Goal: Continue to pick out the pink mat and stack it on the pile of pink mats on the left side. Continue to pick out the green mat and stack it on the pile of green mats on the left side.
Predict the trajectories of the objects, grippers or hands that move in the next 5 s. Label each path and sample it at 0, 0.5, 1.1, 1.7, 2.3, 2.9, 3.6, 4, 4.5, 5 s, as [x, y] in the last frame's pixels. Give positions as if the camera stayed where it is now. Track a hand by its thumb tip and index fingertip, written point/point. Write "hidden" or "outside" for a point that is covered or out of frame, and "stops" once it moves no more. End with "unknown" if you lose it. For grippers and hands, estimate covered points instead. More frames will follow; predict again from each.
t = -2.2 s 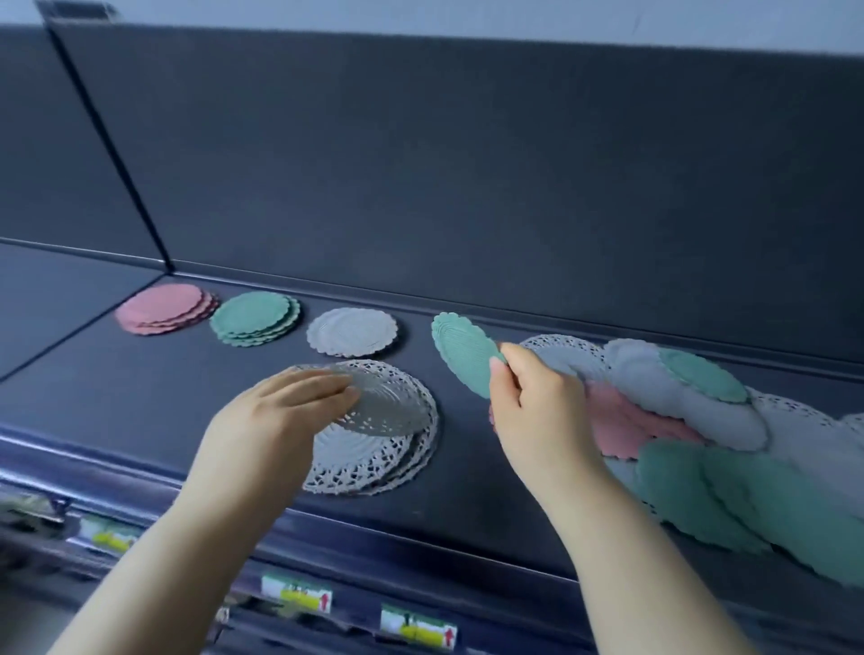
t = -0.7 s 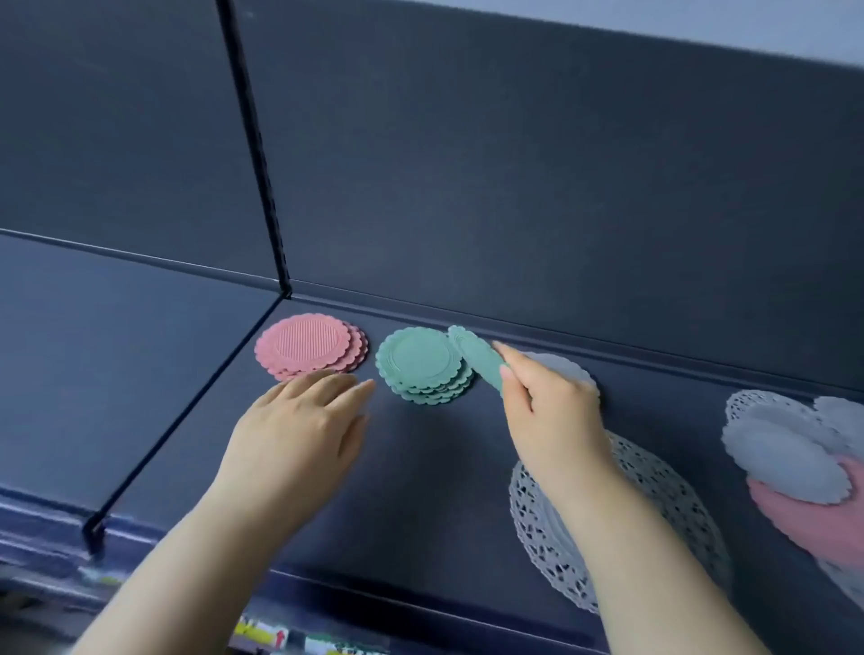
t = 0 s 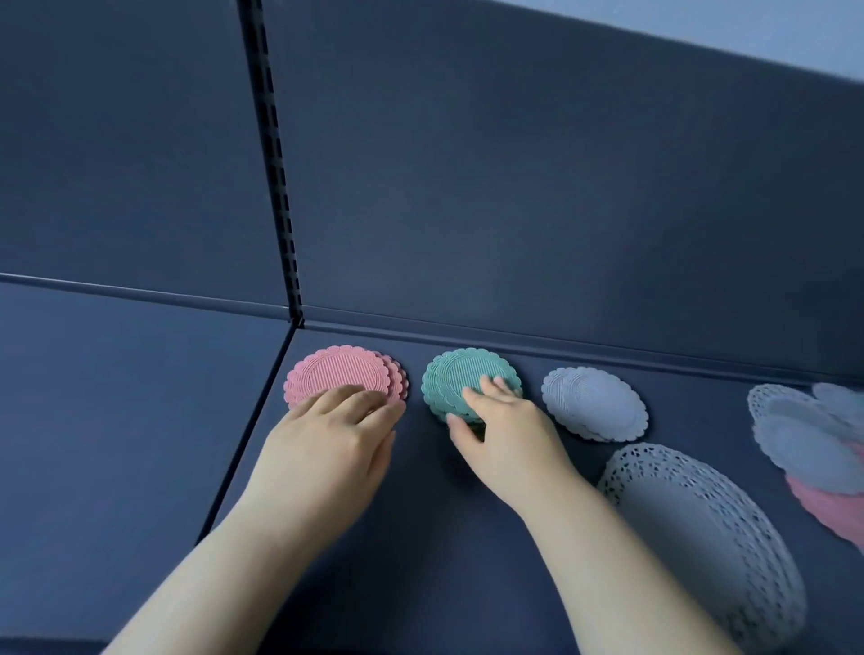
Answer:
green scalloped mat: outside outside outside outside outside outside outside outside outside [834, 502]
gray scalloped mat: outside outside outside outside outside outside outside outside outside [788, 517]
left hand: [381, 429]/[387, 419] [512, 486]/[502, 455] outside/[823, 604] outside outside outside outside outside outside [818, 546]/[789, 515]
right hand: [450, 408]/[461, 374] [568, 462]/[558, 397] outside outside outside outside outside outside outside outside

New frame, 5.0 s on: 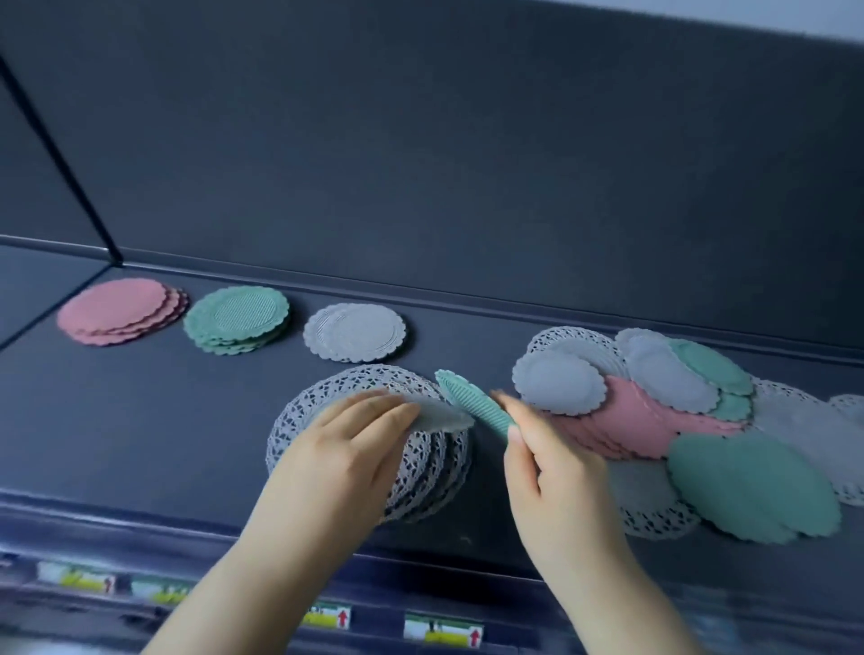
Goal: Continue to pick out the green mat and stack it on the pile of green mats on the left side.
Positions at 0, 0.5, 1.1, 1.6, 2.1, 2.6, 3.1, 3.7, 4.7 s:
green scalloped mat: [475, 402] [430, 368] [408, 337] [239, 294] [234, 311] stops
gray scalloped mat: [429, 415] [375, 383] [359, 334] stops
left hand: [401, 426]/[408, 406] [363, 402]/[361, 389] [345, 344]/[347, 347] [99, 336]/[130, 344] [44, 344]/[85, 347] [156, 357]/[194, 350] [401, 422]/[410, 398] [396, 501]/[410, 463] [785, 460]/[759, 432]
right hand: [510, 429]/[490, 393] [461, 387]/[438, 349] [414, 350]/[403, 321] [221, 302]/[217, 262] [152, 323]/[197, 292] [185, 349]/[228, 301] [426, 417]/[437, 360] [461, 515]/[469, 444] [835, 468]/[814, 407]

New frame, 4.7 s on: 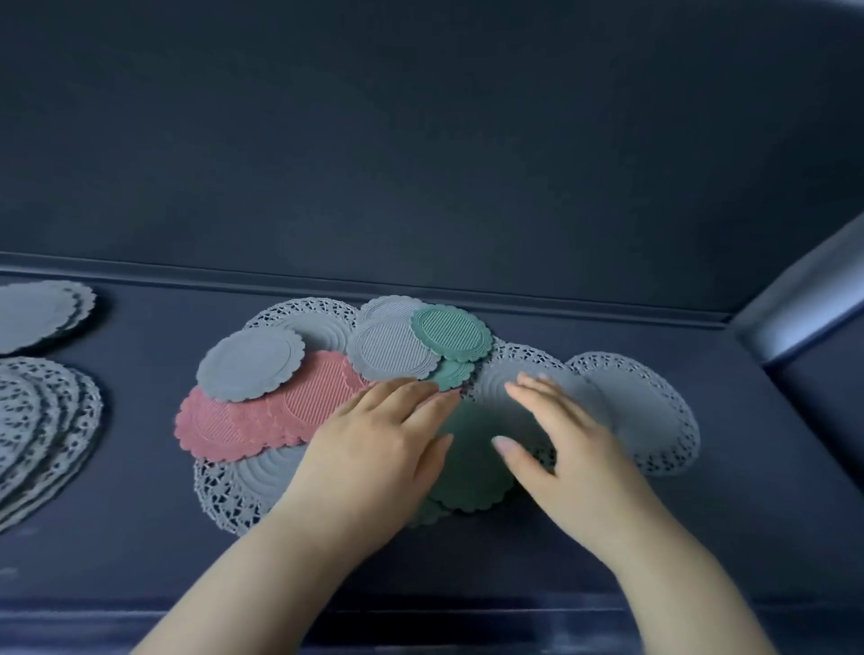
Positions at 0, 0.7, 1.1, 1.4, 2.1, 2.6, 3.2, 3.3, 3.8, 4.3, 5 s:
green scalloped mat: [470, 459] [469, 416] [568, 311] [543, 356] [554, 351] [582, 343] [473, 363] [409, 370] [78, 431] [91, 313] outside
gray scalloped mat: [574, 398] [574, 398] [574, 398] [574, 398] [571, 405] [563, 385] [354, 370] [278, 380] outside [14, 308] [17, 308]
left hand: [440, 434]/[443, 403] [452, 396]/[446, 369] [455, 377]/[446, 362] [556, 428]/[532, 432] [586, 421]/[559, 423] [527, 390]/[560, 372] [358, 408]/[353, 389] [267, 422]/[273, 398] outside outside/[19, 333] outside
right hand: [492, 437]/[496, 370] [496, 439]/[488, 439] [601, 347]/[602, 352] [589, 350]/[587, 360] [593, 361]/[599, 371] [629, 342]/[616, 334] [503, 363]/[478, 333] [430, 379]/[404, 346] outside/[30, 393] [52, 303]/[55, 276] outside

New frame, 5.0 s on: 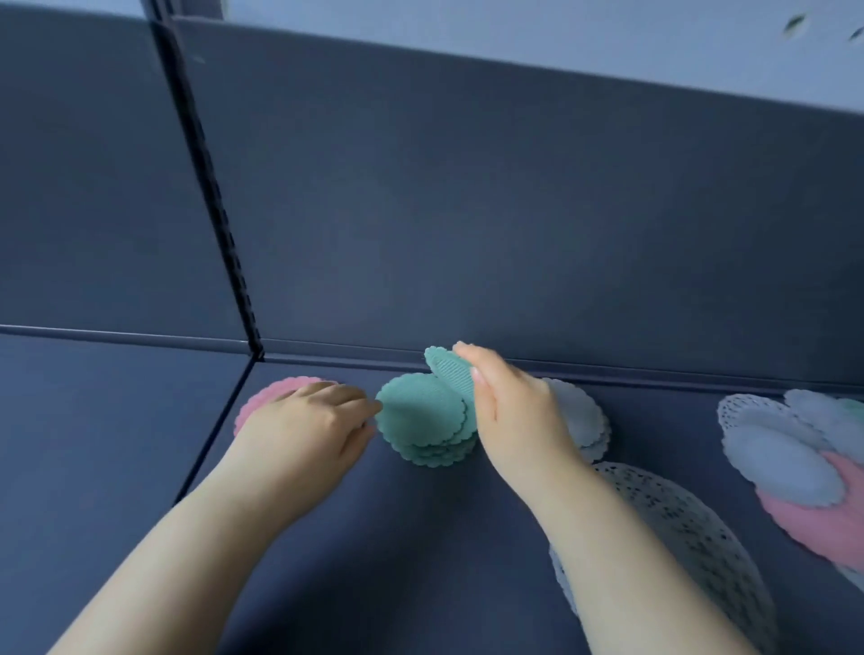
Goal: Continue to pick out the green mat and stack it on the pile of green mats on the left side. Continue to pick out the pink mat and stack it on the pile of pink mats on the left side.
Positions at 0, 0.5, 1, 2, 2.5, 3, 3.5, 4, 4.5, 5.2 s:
green scalloped mat: [455, 374] [421, 405] stops
green scalloped mat: outside outside outside outside outside outside outside outside outside [825, 543]
pink scalloped mat: outside outside outside outside outside outside outside outside outside [661, 565]
left hand: [368, 425]/[372, 423] [287, 448]/[310, 443] [353, 487]/[366, 470] [745, 647]/[713, 595] [798, 604]/[756, 560] outside outside outside outside [732, 654]/[684, 589]
right hand: [481, 370]/[453, 340] [378, 439]/[379, 403] [403, 481]/[408, 412] outside/[804, 574] outside outside outside outside outside outside

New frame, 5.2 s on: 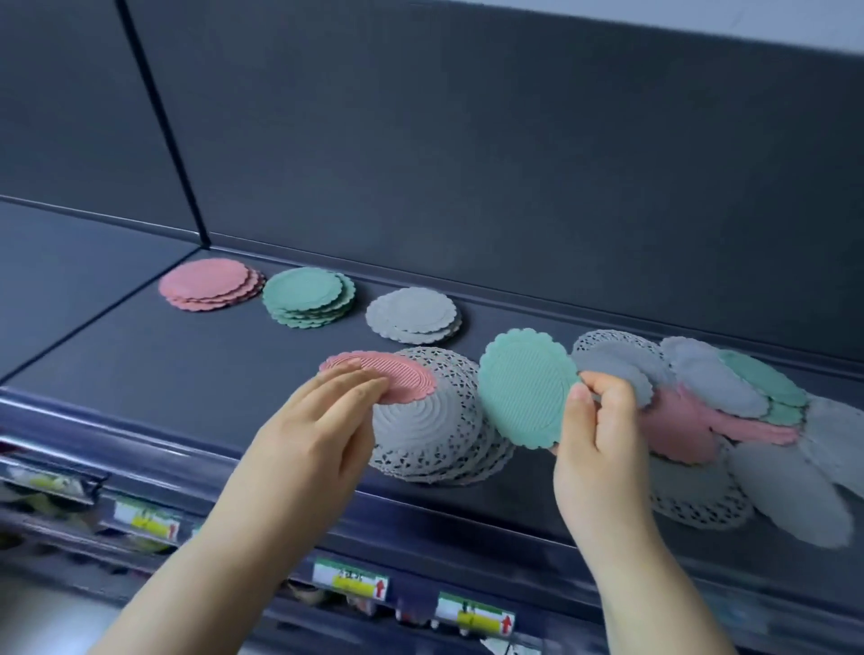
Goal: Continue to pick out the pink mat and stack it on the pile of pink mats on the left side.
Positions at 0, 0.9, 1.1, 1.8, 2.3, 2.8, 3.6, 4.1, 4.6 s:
green scalloped mat: [528, 388] [468, 372] [426, 341] [297, 284] [292, 286] stops
pink scalloped mat: [382, 377] [383, 363] [326, 330] [198, 270] [196, 271] [210, 271] stops
pink scalloped mat: [679, 427] [679, 427] [679, 427] [679, 427] [679, 427] [679, 427] [679, 427] [660, 422] [666, 420]
left hand: [365, 407]/[380, 385] [364, 386]/[384, 375] [305, 350]/[331, 343] [170, 288]/[215, 267] [182, 295]/[208, 262] [179, 280]/[205, 285] [582, 465]/[577, 457] [552, 483]/[572, 460] [553, 506]/[582, 473]
right hand: [574, 383]/[566, 381] [500, 365]/[492, 369] [456, 329]/[443, 329] [295, 264]/[293, 263] [253, 281]/[278, 282] [231, 284]/[259, 262] [671, 464]/[674, 428] [645, 437]/[659, 411] [689, 418]/[703, 448]

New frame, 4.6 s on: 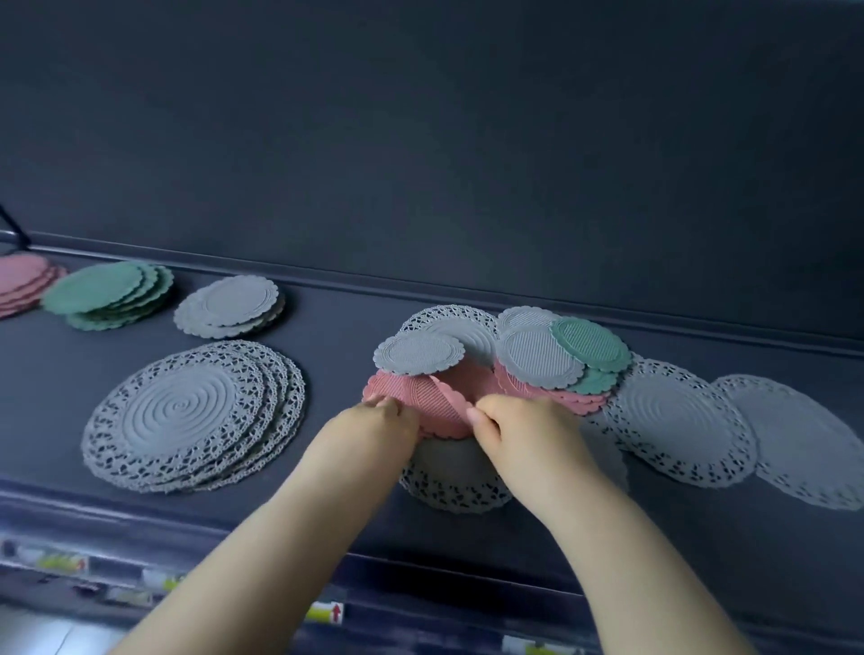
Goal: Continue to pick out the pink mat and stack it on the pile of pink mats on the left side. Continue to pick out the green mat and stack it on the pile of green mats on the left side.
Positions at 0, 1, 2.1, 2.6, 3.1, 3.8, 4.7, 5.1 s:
pink scalloped mat: [405, 398] [395, 419] [86, 313] outside outside hidden hidden hidden
pink scalloped mat: [456, 401] [473, 394] [225, 321] [40, 252] outside outside outside outside
left hand: [354, 499]/[379, 463] [326, 443]/[359, 416] [25, 316]/[62, 303] outside outside outside [4, 473]/[70, 447] [79, 492]/[137, 456]
right hand: [466, 398]/[484, 428] [518, 375]/[518, 379] [240, 295]/[226, 288] [41, 228]/outside outside outside [86, 458]/[157, 384] [161, 492]/[219, 415]

